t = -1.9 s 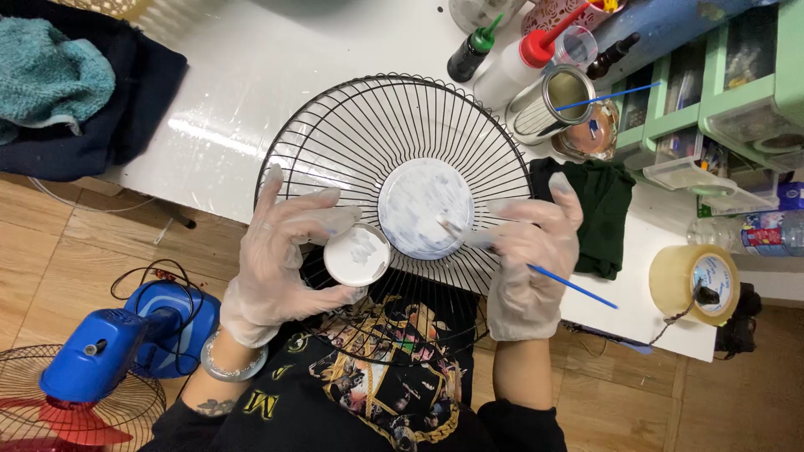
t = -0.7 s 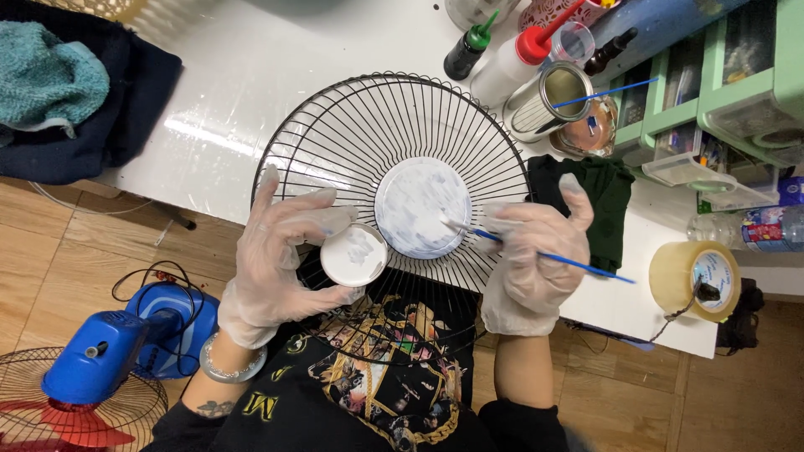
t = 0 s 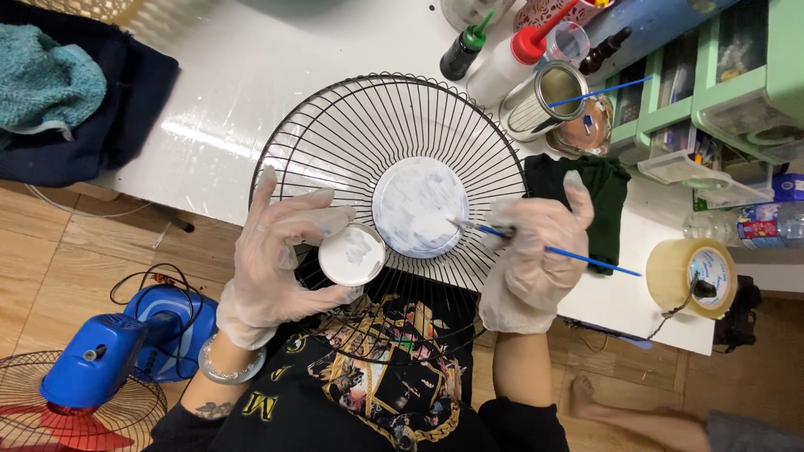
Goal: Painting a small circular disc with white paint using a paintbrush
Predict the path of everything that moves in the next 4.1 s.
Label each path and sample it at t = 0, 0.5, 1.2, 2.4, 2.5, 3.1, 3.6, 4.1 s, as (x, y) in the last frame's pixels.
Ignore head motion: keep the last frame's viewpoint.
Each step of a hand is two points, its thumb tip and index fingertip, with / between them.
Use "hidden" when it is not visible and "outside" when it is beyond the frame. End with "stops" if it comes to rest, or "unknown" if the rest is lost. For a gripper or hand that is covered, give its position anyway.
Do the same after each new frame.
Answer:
blue-handled paintbrush: (544, 249) (546, 256) (481, 294) (523, 281) (521, 281) (534, 271) (512, 272) (494, 285)
right hand: (530, 224)/(507, 231) (560, 241)/(522, 242) (447, 285)/(441, 287) (490, 267)/(484, 270) (489, 269)/(484, 270) (511, 263)/(497, 262) (479, 264)/(467, 260) (456, 278)/(453, 275)

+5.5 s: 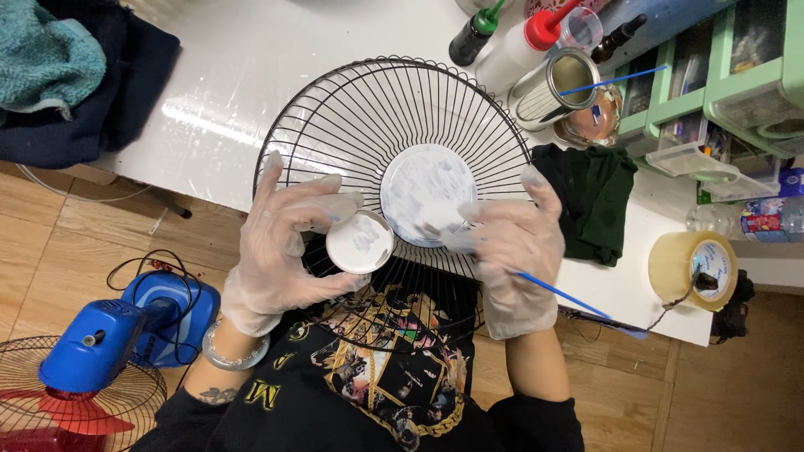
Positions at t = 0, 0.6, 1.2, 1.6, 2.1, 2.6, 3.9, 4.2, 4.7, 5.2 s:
blue-handled paintbrush: (515, 271) (527, 277) (515, 266) (523, 269) (529, 255) (531, 270) (488, 268) (466, 273) (550, 276) (545, 274)
right hand: (485, 264)/(474, 256) (497, 272)/(483, 263) (487, 257)/(476, 248) (496, 260)/(480, 253) (478, 255)/(496, 249) (494, 262)/(489, 261) (430, 278)/(440, 279) (409, 281)/(423, 281) (517, 268)/(503, 267) (513, 265)/(500, 264)

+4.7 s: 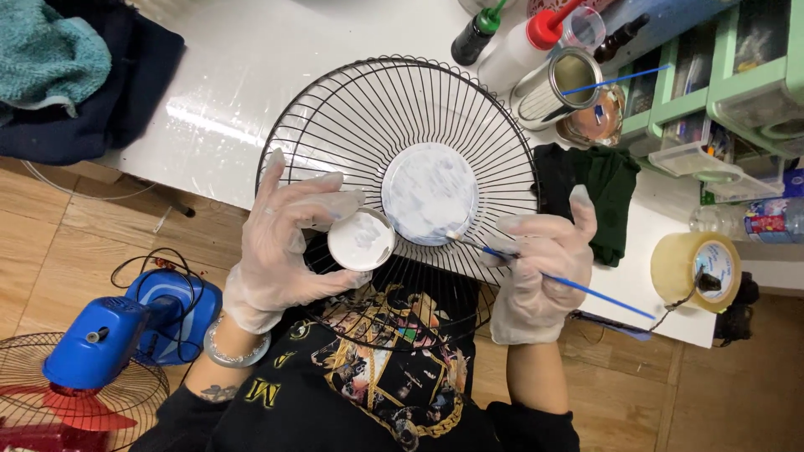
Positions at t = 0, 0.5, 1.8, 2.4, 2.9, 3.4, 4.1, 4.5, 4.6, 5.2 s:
blue-handled paintbrush: (549, 276) (544, 274) (550, 264) (543, 267) (550, 281) (544, 285) (536, 284) (543, 288) (527, 284) (523, 283)
right hand: (516, 268)/(503, 267) (512, 265)/(499, 264) (532, 258)/(512, 252) (521, 256)/(500, 255) (527, 277)/(502, 265) (520, 276)/(500, 271) (510, 273)/(492, 265) (507, 274)/(488, 268) (506, 275)/(486, 269) (488, 272)/(476, 270)

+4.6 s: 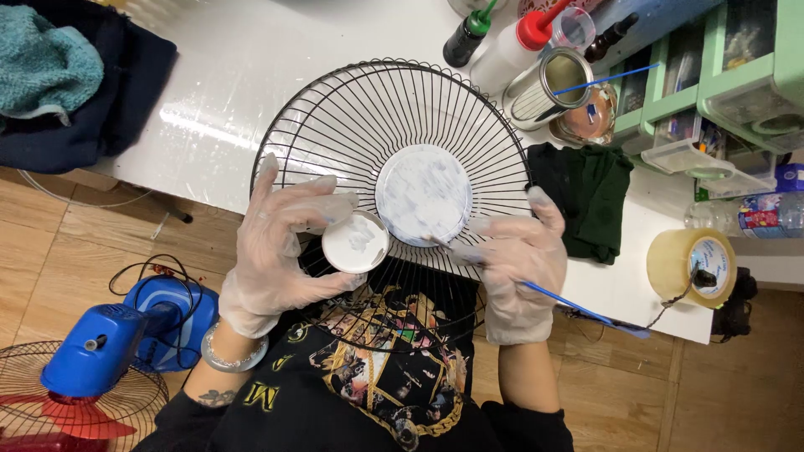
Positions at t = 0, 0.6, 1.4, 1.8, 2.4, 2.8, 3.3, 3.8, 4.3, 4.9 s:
blue-handled paintbrush: (521, 282) (517, 282) (537, 283) (563, 219) (563, 235) (516, 245) (531, 260) (526, 260) (539, 267) (550, 213)
right hand: (500, 273)/(481, 268) (482, 271)/(471, 270) (517, 279)/(491, 281) (557, 198)/(543, 211) (537, 211)/(530, 226) (475, 234)/(482, 243) (483, 250)/(481, 253) (477, 240)/(480, 251) (502, 254)/(492, 257) (531, 190)/(515, 197)

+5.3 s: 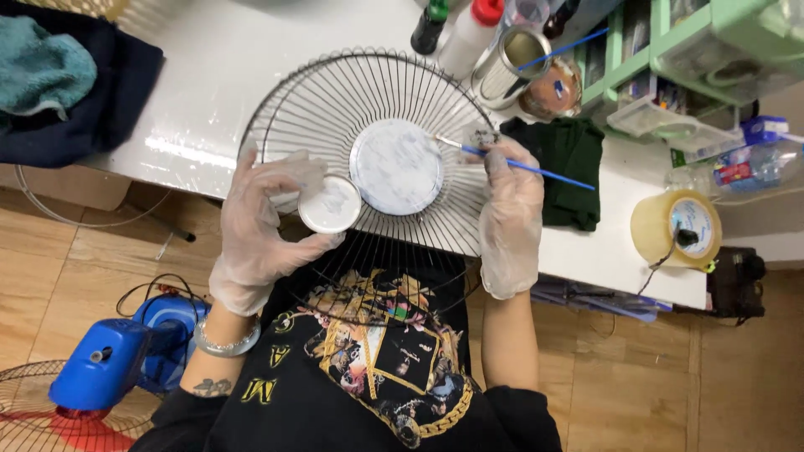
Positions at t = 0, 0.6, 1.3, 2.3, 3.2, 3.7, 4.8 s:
blue-handled paintbrush: (514, 163) (507, 182) (511, 189) (535, 218) (519, 200) (507, 127) (475, 251)
small round lid of white paint: (329, 205) (306, 231) (311, 231) (312, 230) (305, 177) (311, 253) (353, 249)
black wire fan grille with white center disc: (396, 167) (396, 167) (396, 167) (396, 167) (385, 176) (387, 192) (393, 185)
left hand: (349, 231)/(300, 193) (331, 257)/(278, 217) (330, 266)/(292, 200) (334, 267)/(299, 185) (312, 217)/(272, 142) (329, 284)/(269, 222) (367, 287)/(332, 215)
right hand: (490, 151)/(479, 154) (496, 169)/(478, 174) (505, 182)/(501, 179) (520, 213)/(524, 211) (528, 200)/(507, 181) (512, 119)/(494, 111) (454, 246)/(432, 245)

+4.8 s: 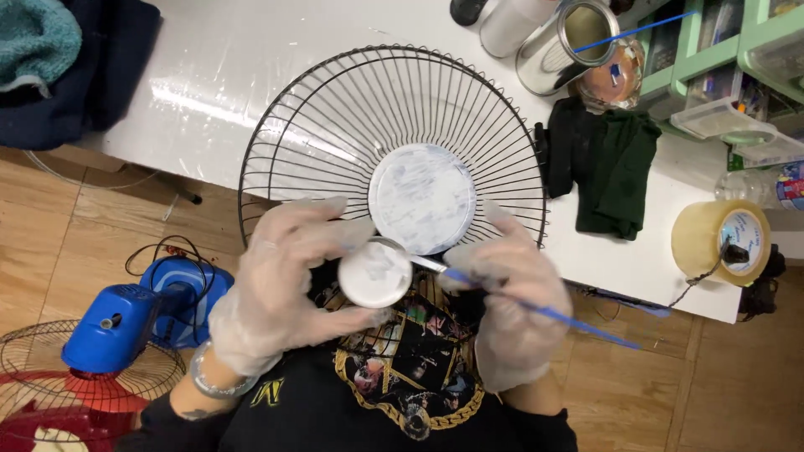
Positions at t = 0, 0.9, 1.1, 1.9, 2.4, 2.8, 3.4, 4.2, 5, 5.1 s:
blue-handled paintbrush: (521, 301) (473, 306) (464, 308) (534, 241) (494, 201) (500, 206) (493, 199) (519, 205) (508, 201) (513, 207)
left hand: (387, 312)/(352, 236) (391, 301)/(361, 237) (389, 304)/(360, 238) (387, 311)/(351, 247) stops
right hand: (497, 294)/(468, 283) (441, 299)/(437, 307) (433, 300)/(432, 306) (520, 235)/(517, 236) (467, 185)/(472, 189) (476, 189)/(475, 196) (464, 180)/(455, 193) (498, 183)/(487, 196) (483, 180)/(476, 197) (490, 186)/(480, 201)

